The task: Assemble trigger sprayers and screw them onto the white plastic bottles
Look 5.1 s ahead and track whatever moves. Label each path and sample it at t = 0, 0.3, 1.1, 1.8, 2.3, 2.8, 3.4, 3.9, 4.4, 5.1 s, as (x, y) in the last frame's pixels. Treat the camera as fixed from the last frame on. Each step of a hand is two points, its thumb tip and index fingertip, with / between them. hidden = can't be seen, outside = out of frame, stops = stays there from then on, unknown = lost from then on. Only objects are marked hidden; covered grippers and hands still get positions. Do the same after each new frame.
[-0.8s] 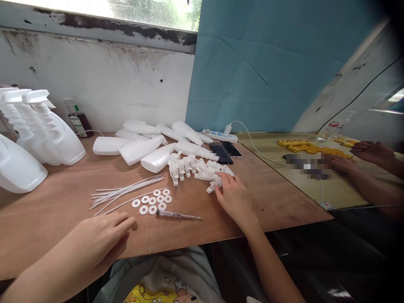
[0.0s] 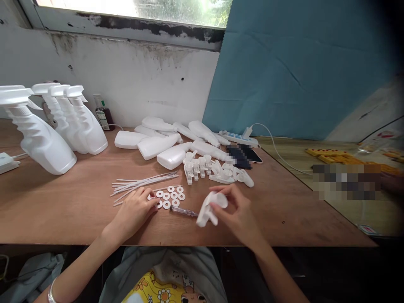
white trigger sprayer: (210, 207) (173, 227) (171, 225) (177, 223) (178, 219) (179, 218) (179, 220) (173, 220) stops
white ring washer: (158, 204) (161, 206) (177, 221) (176, 220) (179, 216) stops
thin white dip tube: (136, 194) (136, 194) (136, 194) (136, 194) (136, 194) (136, 194) (136, 194) (149, 193) (151, 172) (158, 168)
left hand: (155, 205)/(158, 205) (162, 208)/(159, 205) (179, 234)/(175, 224) (172, 226)/(179, 225) (174, 226)/(177, 220) (174, 226)/(178, 219) (173, 229)/(183, 218) (136, 194)/(136, 195) (145, 196)/(143, 192) (170, 205)/(169, 203)
right hand: (211, 202)/(218, 199) (172, 230)/(182, 220) (177, 228)/(179, 218) (179, 226)/(175, 225) (179, 225)/(182, 217) (179, 224)/(182, 216) (179, 226)/(182, 215) (176, 227)/(181, 214) (177, 227)/(180, 214) (178, 227)/(178, 212)

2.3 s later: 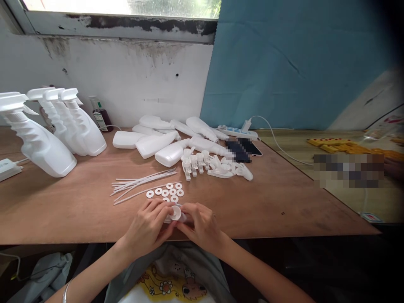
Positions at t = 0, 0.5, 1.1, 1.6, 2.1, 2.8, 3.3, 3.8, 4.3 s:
thin white dip tube: (140, 192) (140, 192) (140, 192) (147, 191) (145, 170) (150, 165) (150, 164) (181, 177) (180, 170)
left hand: (172, 221)/(174, 216) (171, 221)/(175, 215) (171, 225)/(181, 213) (134, 192)/(135, 193) (142, 193)/(139, 190) (165, 201)/(165, 199) (168, 203)/(167, 196) (174, 209)/(175, 207) (176, 211)/(172, 212)
right hand: (176, 220)/(179, 212) (176, 220)/(179, 211) (176, 221)/(178, 210) (174, 222)/(178, 210) (174, 222)/(177, 209) (175, 222)/(174, 207) stops

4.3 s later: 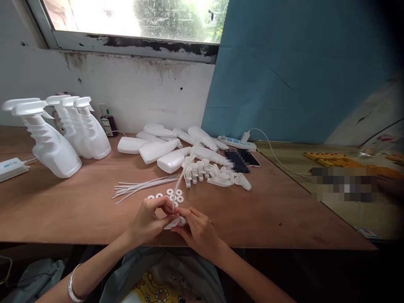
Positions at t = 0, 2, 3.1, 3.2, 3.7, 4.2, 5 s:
white plastic bottle: (157, 151) hidden (127, 159) (125, 158) (136, 172) (151, 197) (141, 197)
white trigger sprayer: (175, 222) (228, 196) (248, 192) (249, 191) (234, 193) (208, 218) (208, 218)
thin white dip tube: (182, 175) hidden (200, 171) (201, 170) (198, 184) hidden hidden
right hand: (174, 227)/(174, 211) (229, 194)/(221, 190) (240, 189)/(243, 182) (241, 189)/(244, 182) (225, 192)/(228, 186) (202, 220)/(201, 212) (203, 221)/(200, 213)

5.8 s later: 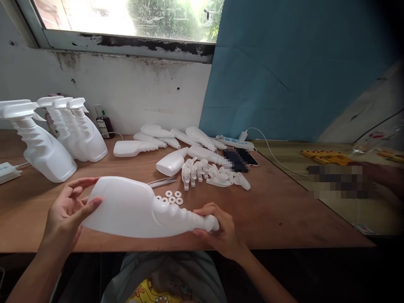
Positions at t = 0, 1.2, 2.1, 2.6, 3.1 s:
white plastic bottle: (134, 210) (148, 213) (198, 246) (191, 232) (144, 197)
white trigger sprayer: (210, 223) (217, 223) (271, 195) (224, 176) (173, 155)
left hand: (100, 196)/(94, 182) (120, 194)/(123, 186) (174, 292)/(180, 298) (162, 244)/(169, 221) (142, 215)/(132, 194)
right hand: (196, 226)/(196, 214) (212, 200)/(202, 211) (258, 197)/(239, 184) unknown

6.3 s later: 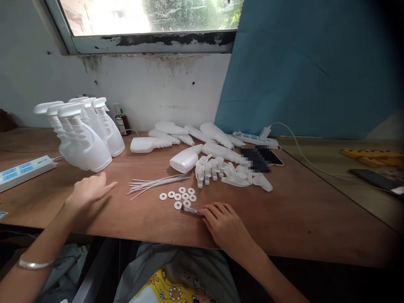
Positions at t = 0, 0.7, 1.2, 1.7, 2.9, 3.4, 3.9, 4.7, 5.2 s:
clear-handled screwdriver: (198, 213) (236, 208) stops
white trigger sprayer: (199, 173) (200, 171) (190, 198) (183, 222) (182, 218) (178, 219) stops
white ring washer: (163, 196) (164, 197) (172, 204) (179, 218) stops
thin white dip tube: hidden hidden hidden hidden hidden hidden hidden (156, 176) (155, 166)
left hand: (122, 179)/(107, 184) (163, 198)/(163, 198) (172, 204)/(171, 202) (181, 216)/(182, 211) (182, 226)/(182, 221) (182, 225)/(182, 216) (166, 206)/(168, 202) (163, 194)/(159, 178) (178, 206)/(172, 206)
right hand: (210, 216)/(202, 215) (201, 194)/(199, 175) (204, 198)/(207, 204) (193, 221)/(195, 225) (186, 221)/(180, 218) (186, 221)/(181, 211) (184, 225)/(181, 215) stops

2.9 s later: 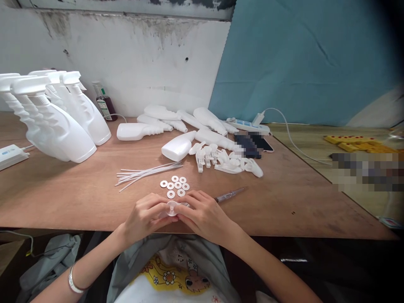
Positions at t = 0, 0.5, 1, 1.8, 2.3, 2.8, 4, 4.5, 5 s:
white trigger sprayer: (174, 209) (171, 210) (170, 210) (170, 210) (169, 210) (171, 210) (186, 190) (245, 164) (270, 164)
thin white dip tube: hidden hidden hidden (144, 166) (143, 154) (140, 154) (129, 161) (182, 140) (210, 130)
white plastic bottle: (177, 147) (177, 147) (177, 147) (177, 147) (177, 147) (177, 147) (177, 147) (180, 146) (134, 136)
left hand: (174, 217)/(174, 211) (174, 215)/(174, 207) (157, 198)/(159, 193) (153, 186)/(148, 169) (170, 198)/(163, 197) (171, 199)/(165, 201) (172, 179)/(165, 182) (184, 163)/(180, 144) (114, 134)/(119, 132)
right hand: (179, 211)/(173, 208) (179, 212)/(173, 202) (176, 216)/(173, 205) (175, 215)/(174, 206) (175, 215)/(173, 205) (175, 215)/(172, 204) (184, 211)/(186, 183) (240, 166)/(241, 159) (261, 165)/(266, 160)

